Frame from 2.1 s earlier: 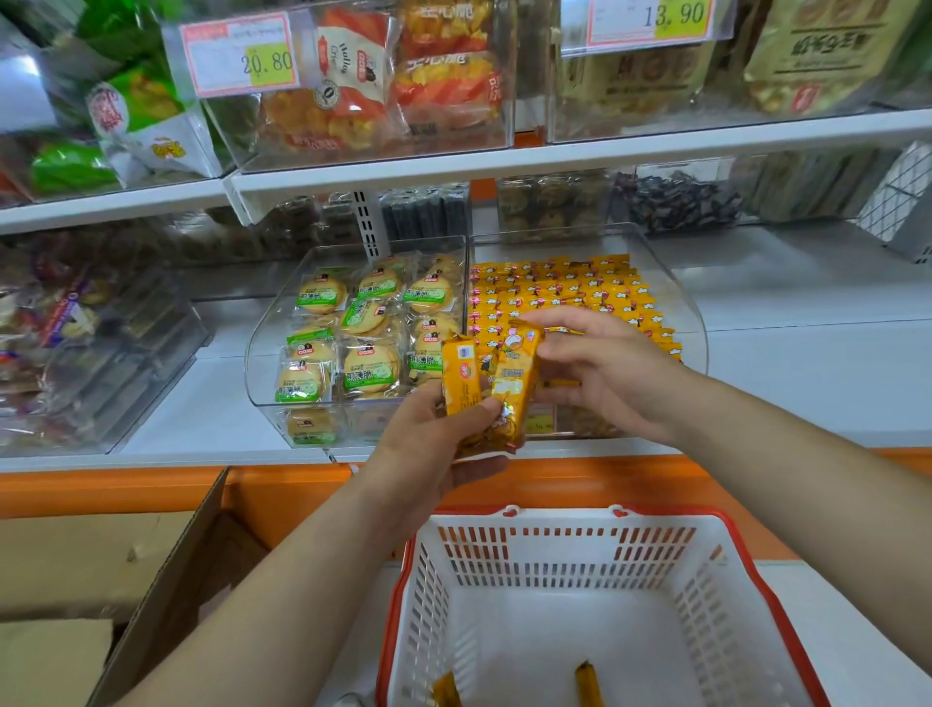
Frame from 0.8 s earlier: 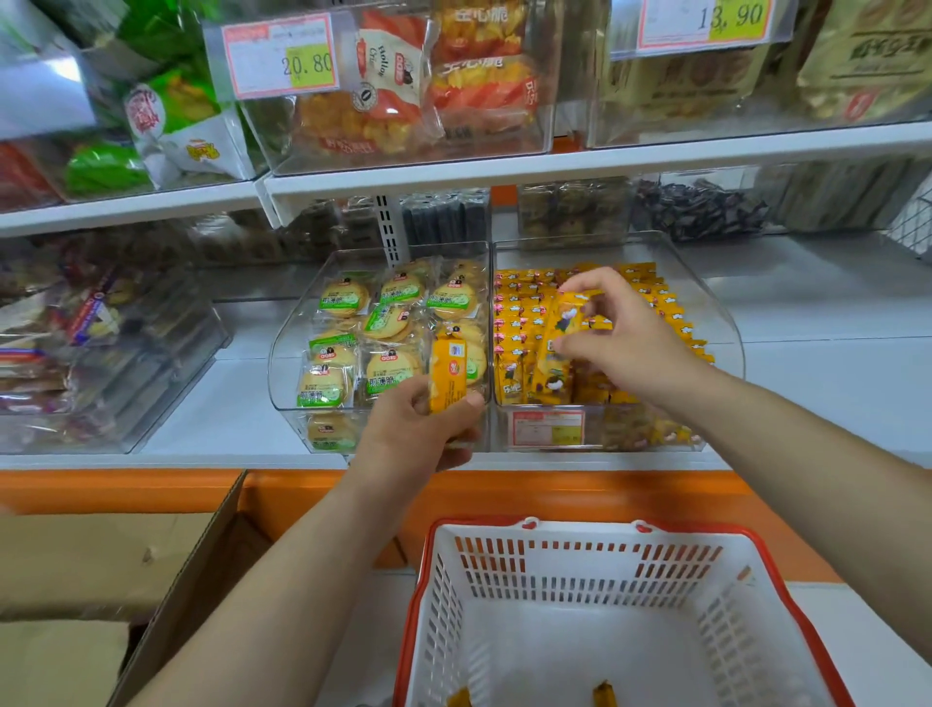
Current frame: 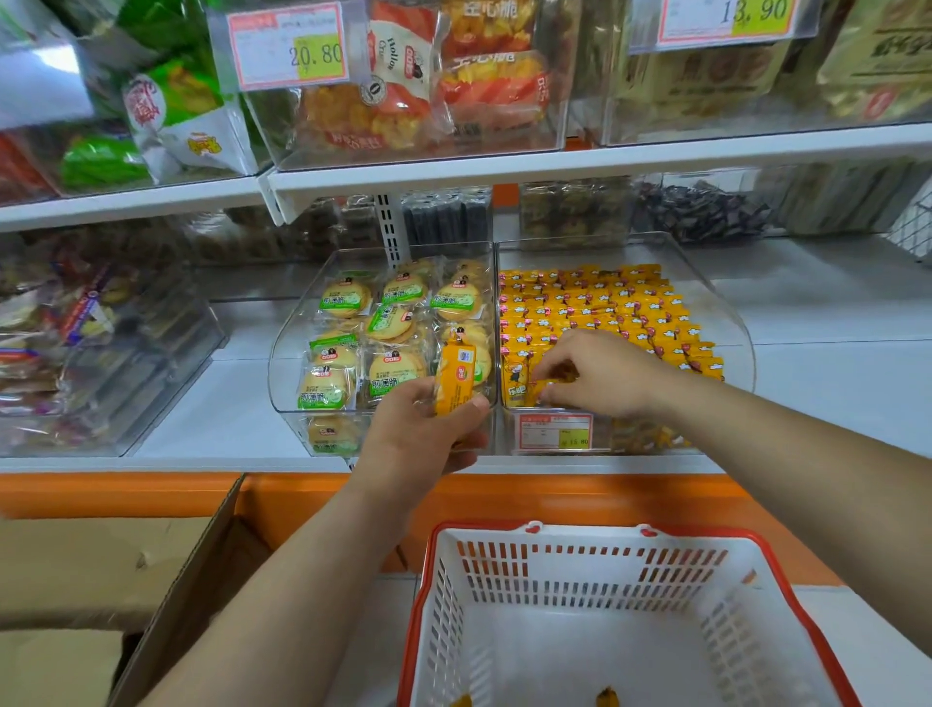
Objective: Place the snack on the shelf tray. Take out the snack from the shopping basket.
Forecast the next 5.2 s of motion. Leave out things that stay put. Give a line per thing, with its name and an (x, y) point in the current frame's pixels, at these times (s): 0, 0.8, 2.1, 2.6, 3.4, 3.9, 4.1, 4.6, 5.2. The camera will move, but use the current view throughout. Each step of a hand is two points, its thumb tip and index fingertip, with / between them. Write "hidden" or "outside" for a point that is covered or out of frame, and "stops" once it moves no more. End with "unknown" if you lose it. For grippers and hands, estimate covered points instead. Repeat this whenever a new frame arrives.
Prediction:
yellow snack packet: (454, 382) (569, 396) (578, 400) hidden hidden hidden hidden hidden hidden
bunch of yellow snack packets: hidden hidden hidden outside outside outside outside (650, 573) (601, 506)
yellow snack packet: hidden hidden hidden outside outside outside (655, 663) (694, 499) (673, 459)
left hand: (482, 394)/(475, 390) (592, 423)/(563, 384) (524, 418)/(495, 392) outside outside outside (617, 691)/(584, 669) (645, 499)/(614, 502) (628, 468)/(554, 427)
right hand: (534, 389)/(528, 378) (585, 368)/(583, 340) (553, 409)/(550, 387) (635, 701)/(639, 682) outside outside (635, 658)/(633, 637) (676, 474)/(646, 489) (640, 465)/(624, 447)

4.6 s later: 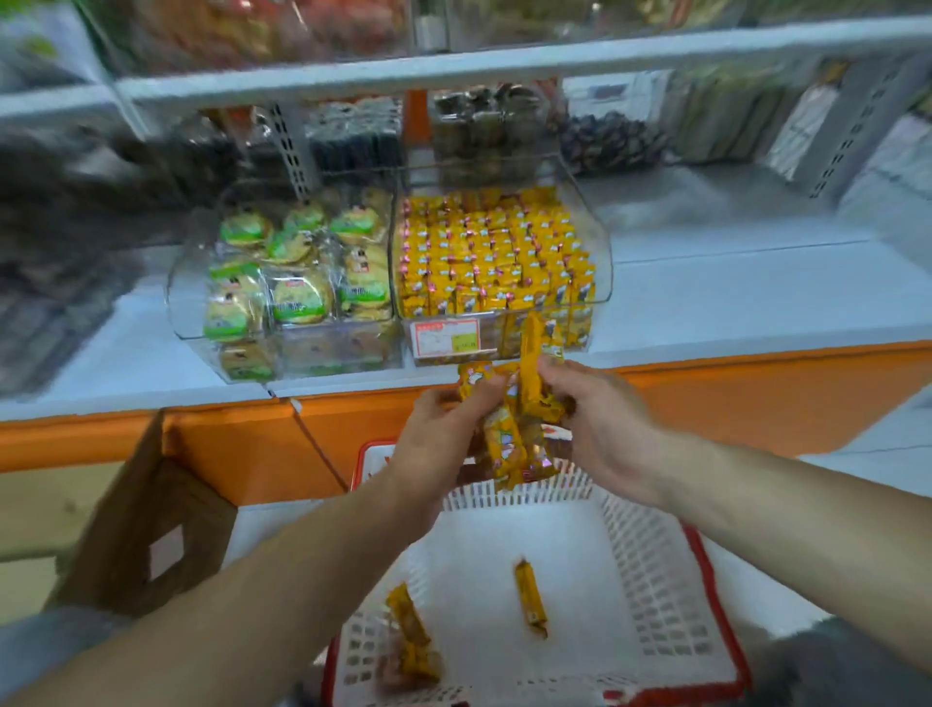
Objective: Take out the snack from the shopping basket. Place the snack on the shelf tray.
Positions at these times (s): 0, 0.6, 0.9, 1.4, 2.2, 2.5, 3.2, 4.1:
bunch of yellow snack packets: (498, 427) (464, 383) (456, 370) (460, 335) (474, 335) stops
yellow snack packet: (533, 367) (521, 340) (525, 329) (604, 250) (588, 298) (584, 301) (581, 307) hidden
yellow snack packet: hidden hidden hidden (487, 344) (502, 344) (502, 344) (497, 344) (561, 278)
left hand: (505, 378)/(492, 390) (495, 357)/(443, 334) (482, 347)/(442, 316) (486, 319)/(449, 278) (498, 319)/(463, 279) (498, 316)/(464, 281) (492, 319)/(461, 284) (510, 309)/(468, 286)
right hand: (531, 356)/(512, 374) (504, 353)/(497, 343) (509, 346)/(511, 332) (593, 262)/(614, 217) (595, 300)/(591, 275) (585, 303)/(585, 283) (583, 295)/(582, 295) (564, 271)/(576, 232)

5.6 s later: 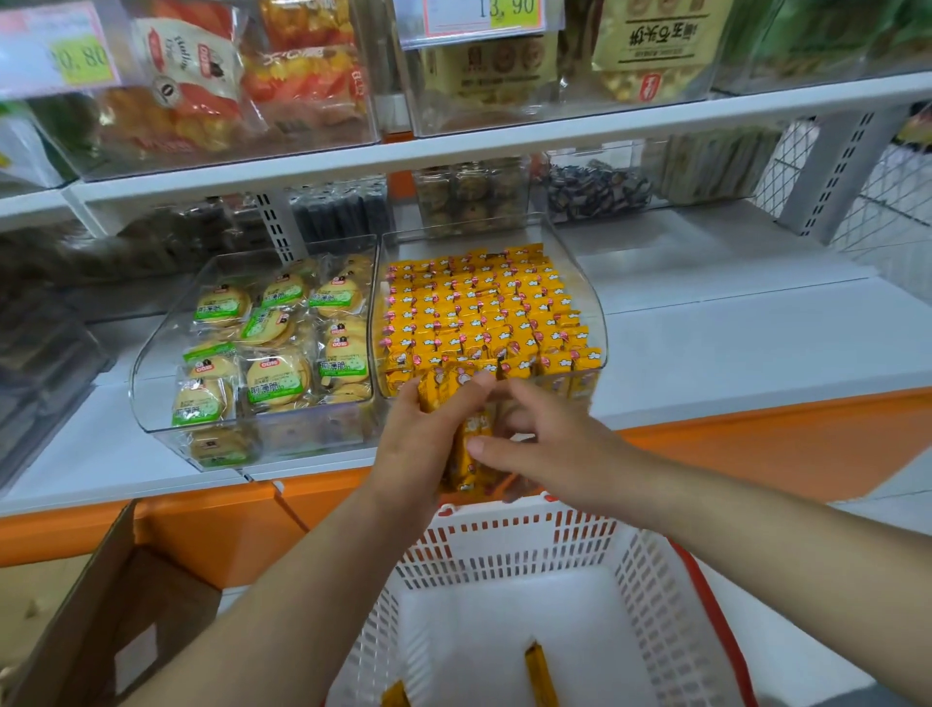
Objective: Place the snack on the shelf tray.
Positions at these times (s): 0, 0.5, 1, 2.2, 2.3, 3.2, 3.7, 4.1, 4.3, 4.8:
bunch of yellow snack packets: (466, 426) (427, 402) (472, 391) (484, 367) (485, 363) (475, 364) hidden hidden hidden hidden
yellow snack packet: (478, 423) (486, 389) (578, 304) (533, 344) (532, 351) hidden hidden hidden hidden hidden
yellow snack packet: hidden hidden hidden hidden hidden (485, 375) (524, 331) (556, 304) (555, 302) (503, 348)
left hand: (500, 374)/(471, 372) (468, 367)/(451, 364) (490, 379)/(479, 370) (502, 376)/(487, 343) (499, 370)/(485, 345) (480, 343)/(456, 314) (505, 354)/(497, 349) (505, 354)/(501, 345) (500, 354)/(494, 355) (487, 332)/(487, 335)
right hand: (464, 439)/(461, 390) (502, 403)/(498, 367) (583, 292)/(592, 262) (530, 341)/(515, 317) (527, 354)/(513, 328) (499, 371)/(493, 329) (531, 306)/(534, 290) (570, 279)/(575, 264) (572, 278)/(576, 261) (509, 339)/(494, 320)

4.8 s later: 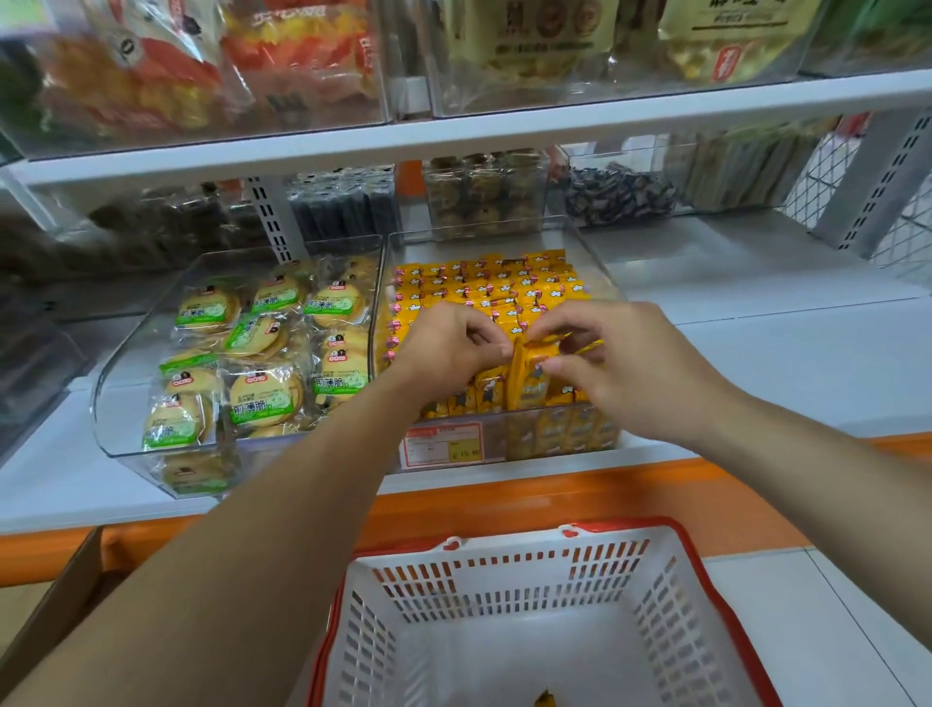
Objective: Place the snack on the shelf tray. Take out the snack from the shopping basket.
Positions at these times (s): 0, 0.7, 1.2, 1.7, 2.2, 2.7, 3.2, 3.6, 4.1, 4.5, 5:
yellow snack packet: (530, 373) (526, 393) hidden hidden hidden hidden hidden hidden hidden hidden hidden
yellow snack packet: (546, 700) (546, 700) (546, 700) (546, 700) outside outside outside outside (552, 665) (556, 600) (515, 553)
yellow snack packet: outside outside outside outside outside outside outside outside outside outside (282, 654)
yellow snack packet: hidden hidden hidden outside outside outside outside outside (518, 661) (491, 612) (440, 555)
pink snack packet: hidden hidden hidden hidden outside outside outside outside (490, 665) (451, 591) (427, 588)
left hand: (507, 350)/(509, 355) (525, 365)/(522, 368) (507, 427)/(503, 432) outside outside outside outside outside (482, 650)/(483, 622) (444, 559)/(438, 533) (460, 469)/(447, 478)
right hand: (538, 363)/(521, 340) (527, 434)/(523, 396) (545, 458)/(542, 436) outside/(557, 676) outside/(510, 689) outside/(524, 704) outside outside (518, 652)/(509, 625) (505, 584)/(488, 546) (456, 529)/(451, 481)

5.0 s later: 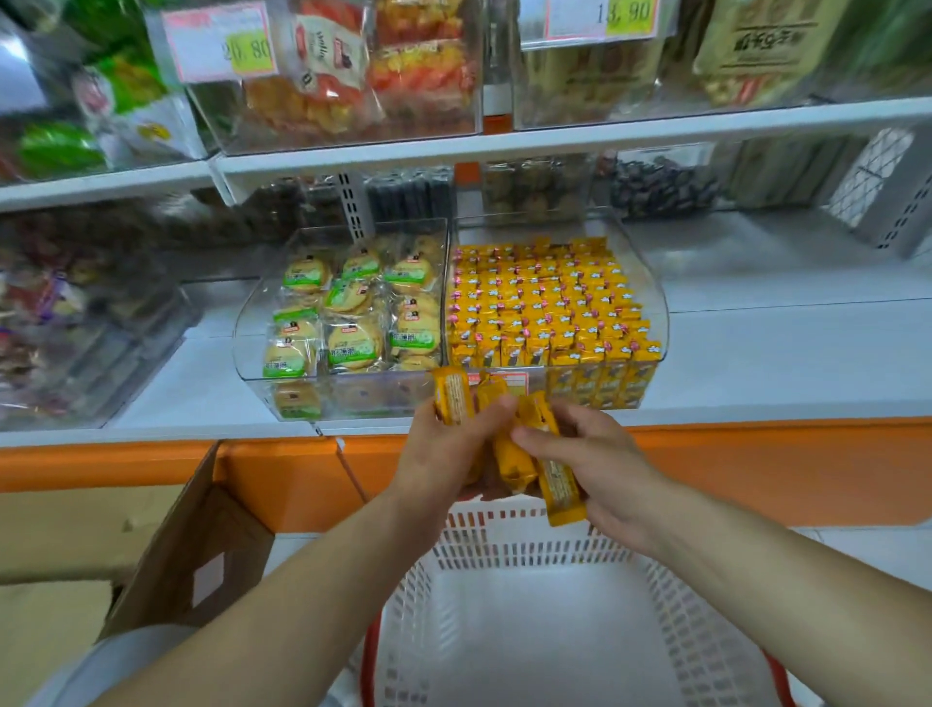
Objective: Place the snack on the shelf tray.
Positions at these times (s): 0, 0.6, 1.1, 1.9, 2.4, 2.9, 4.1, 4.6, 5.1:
yellow snack packet: (552, 459) (566, 386) (574, 391) (521, 331) (522, 342) (531, 343) hidden hidden hidden
yellow snack packet: (456, 415) (441, 373) (433, 370) (353, 339) (355, 332) (397, 333) (414, 338) (385, 342) (345, 343)
yellow snack packet: (505, 436) (485, 405) (485, 404) (428, 382) (429, 376) (462, 379) (528, 327) (534, 322) (519, 347)
pink snack packet: (488, 474) (470, 444) (469, 443) (416, 420) (420, 415) (449, 418) (464, 377) (447, 389) (425, 388)
left hand: (515, 394)/(500, 407) (500, 380)/(484, 369) (504, 377)/(480, 361) (449, 363)/(429, 347) (447, 354)/(430, 342) (482, 359)/(459, 345) (474, 343)/(464, 343) (459, 359)/(448, 353) (438, 358)/(430, 348)
right hand: (511, 433)/(505, 408) (547, 349)/(520, 370) (549, 370)/(529, 362) (531, 332)/(520, 298) (536, 400)/(529, 342) (537, 401)/(531, 347) (570, 324)/(546, 313) (553, 320)/(552, 298) (554, 380)/(534, 332)

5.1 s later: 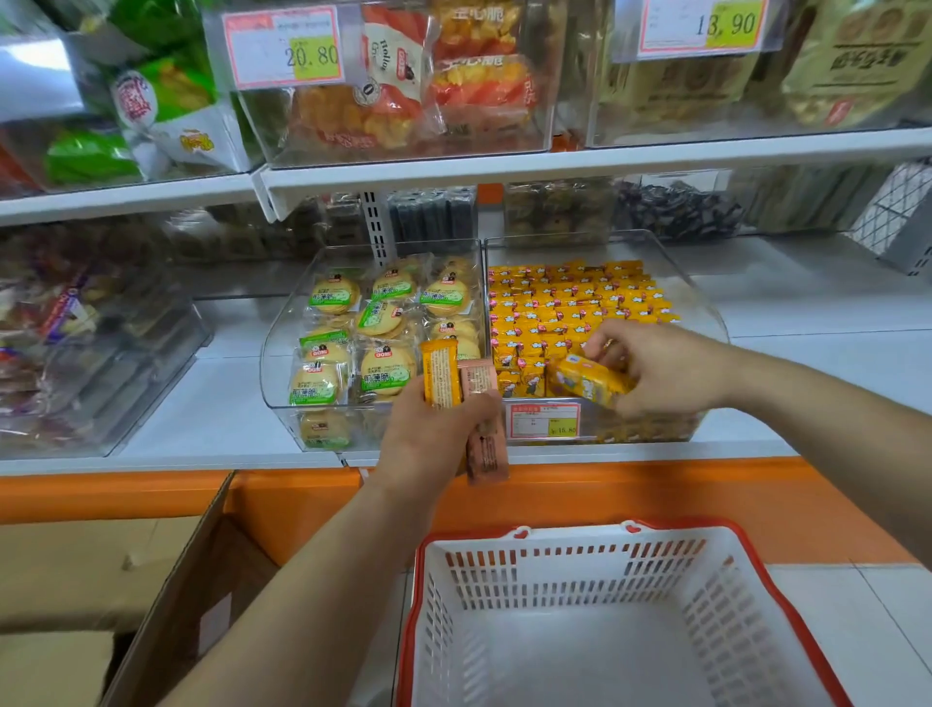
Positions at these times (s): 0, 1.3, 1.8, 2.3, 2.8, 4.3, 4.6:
yellow snack packet: (441, 380) (449, 386) (448, 390) (494, 385) (498, 394) (516, 367) (514, 377)
yellow snack packet: (590, 379) (566, 375) (564, 377) hidden hidden hidden hidden
pink snack packet: (484, 421) (489, 428) (487, 431) (539, 396) (600, 367) (651, 352) (599, 352)
left hand: (493, 388)/(483, 377) (501, 397)/(490, 382) (497, 399)/(485, 385) (536, 393)/(535, 377) (504, 365)/(520, 378) (536, 376)/(530, 335) (512, 359)/(508, 344)
right hand: (610, 412)/(585, 360) (549, 370)/(559, 356) (551, 380)/(558, 366) (530, 443)/(531, 352) (614, 380)/(575, 348) (626, 323)/(613, 346) (595, 328)/(595, 303)

